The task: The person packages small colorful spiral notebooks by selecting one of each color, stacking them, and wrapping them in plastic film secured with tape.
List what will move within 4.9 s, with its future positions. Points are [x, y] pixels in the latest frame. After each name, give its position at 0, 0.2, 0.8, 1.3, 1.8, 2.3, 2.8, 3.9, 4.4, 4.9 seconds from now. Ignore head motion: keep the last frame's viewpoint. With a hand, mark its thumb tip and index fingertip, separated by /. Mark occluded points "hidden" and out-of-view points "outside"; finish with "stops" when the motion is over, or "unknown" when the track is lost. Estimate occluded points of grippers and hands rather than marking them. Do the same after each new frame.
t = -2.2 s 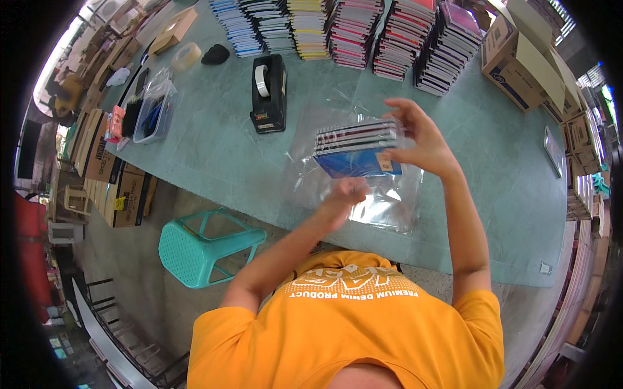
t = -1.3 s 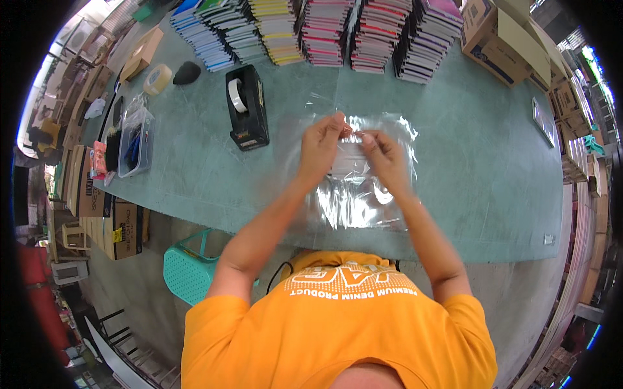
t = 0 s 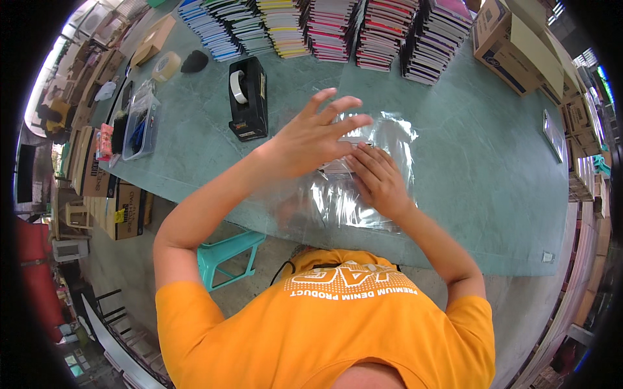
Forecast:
plastic-wrapped notebook bundle: [343, 159] [349, 160] [342, 151] [335, 146] [333, 138] [332, 149] [318, 159] [320, 173] [319, 163] [298, 159]
left hand: [336, 154]/[341, 149] [344, 154]/[347, 149] [331, 145]/[335, 120] [337, 165]/[329, 128] [339, 168]/[335, 119] [329, 162]/[336, 149] [327, 181]/[336, 167] [313, 165]/[317, 174] [262, 147]/[242, 137] [264, 127]/[249, 114]
right hand: [358, 176]/[350, 159] [357, 177]/[349, 161] [362, 181]/[351, 163] [349, 170]/[353, 158] [348, 166]/[354, 155] [353, 157]/[349, 149] [346, 172]/[335, 152] [350, 165]/[337, 141] [348, 145]/[346, 122] [349, 167]/[354, 135]

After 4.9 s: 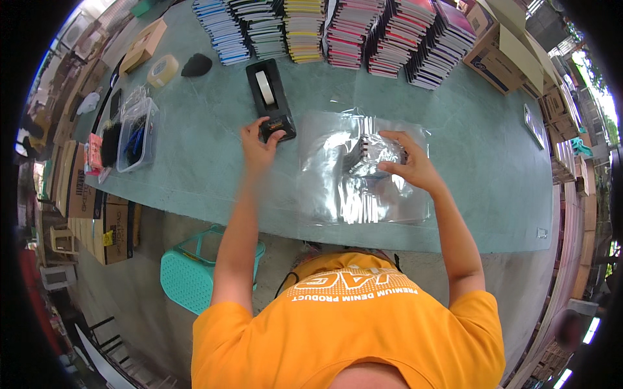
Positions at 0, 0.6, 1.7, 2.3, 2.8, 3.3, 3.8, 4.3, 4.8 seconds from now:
plastic-wrapped notebook bundle: [380, 154] [444, 174] [546, 201] stops
stack of assorted spiral notebooks: hidden hidden hidden hidden hidden hidden [283, 26] [305, 59] [307, 69]
left hand: [282, 133]/[266, 119] [303, 137]/[297, 124] [430, 180]/[432, 176] [423, 198]/[425, 193] [277, 71]/[277, 64] outside [285, 41]/[277, 25] [288, 40]/[285, 24] [261, 5]/outside
right hand: [381, 167]/[381, 137] [419, 185]/[427, 151] [534, 212]/[544, 206] [519, 203]/[528, 205] [480, 179]/[485, 179] [418, 142]/[418, 131] [295, 26]/[288, 28] [310, 49]/[305, 52] [325, 52]/[312, 58]

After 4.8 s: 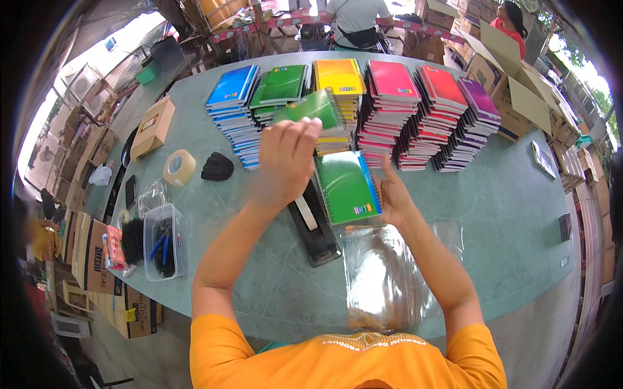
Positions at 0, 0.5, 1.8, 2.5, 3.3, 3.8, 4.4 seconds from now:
stack of assorted spiral notebooks: [349, 188] [354, 188] [395, 192] [407, 198] [463, 208] [482, 225] [484, 226]
green spiral notebook: [310, 113] [266, 80] stops
red spiral notebook: [443, 86] [443, 86] [443, 86] [443, 86] [476, 147] [501, 234] [484, 228]
left hand: [296, 122]/[303, 107] [274, 94]/[276, 86] [387, 146]/[382, 131] [407, 111]/[400, 94] [458, 170]/[467, 161] [482, 202]/[497, 202] [490, 105]/[493, 102]
right hand: [366, 168]/[351, 173] [364, 182]/[355, 180] [426, 166]/[396, 170] [423, 183]/[407, 186] [484, 193]/[467, 187] [500, 212]/[480, 206] [497, 215]/[483, 213]

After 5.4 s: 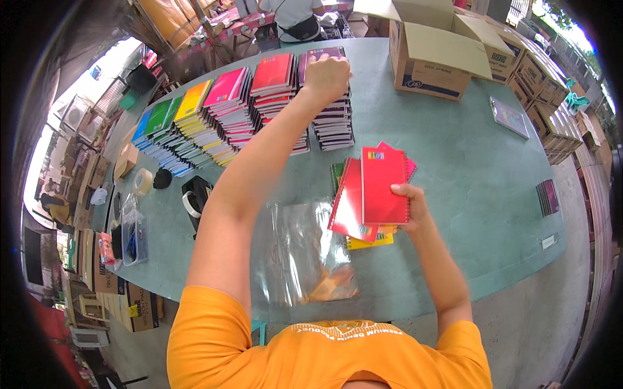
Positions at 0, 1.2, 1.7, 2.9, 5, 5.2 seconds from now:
stack of assorted spiral notebooks: [376, 196] [266, 255] [279, 265] [292, 249] stops
left hand: [346, 74]/[339, 63] [279, 276]/[261, 239] [293, 274]/[272, 247] [300, 264]/[296, 256] [315, 282]/[309, 270] [288, 235]/[276, 221]
right hand: [395, 186]/[376, 181] [285, 281]/[299, 223] [280, 283]/[288, 243] [299, 250]/[326, 259] [319, 255]/[326, 251] [298, 263]/[299, 254]

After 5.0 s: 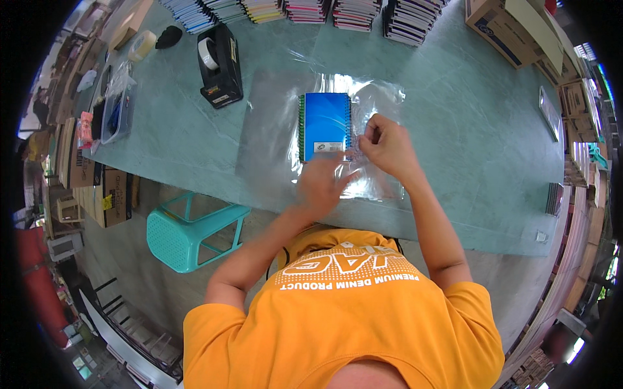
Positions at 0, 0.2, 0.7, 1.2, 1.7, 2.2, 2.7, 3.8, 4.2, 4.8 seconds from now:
stack of assorted spiral notebooks: [325, 126] [328, 125] [322, 129] [323, 130] [321, 128] [322, 109] [324, 121] [328, 124] stops
clear plastic wrapping sheet: [326, 136] [328, 133] [328, 134] [326, 135] [317, 131] [325, 116] [325, 124] [330, 126] stops
left hand: [349, 172]/[346, 154] [334, 104]/[322, 85] [346, 98]/[352, 96] [331, 100]/[331, 97] [293, 126]/[293, 127] [333, 137]/[326, 140] [322, 143]/[314, 136] [210, 76]/[212, 86] [217, 102]/[215, 105] [318, 121]/[309, 98]
right hand: [361, 140]/[368, 138] [330, 143]/[334, 134] [321, 156]/[323, 139] [319, 158]/[324, 129] [319, 152]/[324, 118] [319, 146]/[324, 103] [319, 97]/[297, 62] [334, 134]/[336, 123] [339, 141]/[340, 97] [331, 134]/[352, 95]

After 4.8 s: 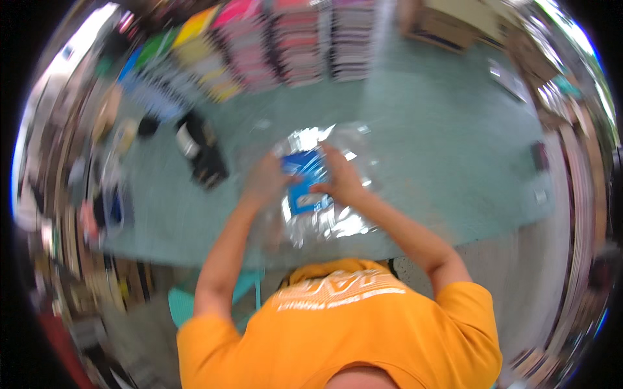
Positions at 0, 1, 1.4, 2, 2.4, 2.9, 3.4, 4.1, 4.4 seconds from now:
stack of assorted spiral notebooks: [306, 181] [308, 177] [307, 174] [318, 175] [314, 168] [314, 176] [315, 177] [314, 171] [312, 176]
clear plastic wrapping sheet: [306, 181] [308, 177] [308, 176] [318, 177] [314, 168] [314, 176] [315, 177] [314, 171] [312, 176]
left hand: [293, 180]/[279, 162] [297, 201]/[273, 158] [280, 199]/[275, 175] [310, 198]/[309, 188] [307, 183]/[294, 150] [278, 185]/[288, 170] [306, 173]/[307, 169] [308, 192]/[302, 155] [306, 168]/[306, 142]
right hand: [307, 188]/[314, 147] [323, 203]/[343, 164] [320, 203]/[317, 186] [327, 201]/[325, 187] [323, 180]/[325, 143] [342, 200]/[334, 176] [334, 200]/[319, 183] [328, 196]/[320, 181] [327, 204]/[320, 185]

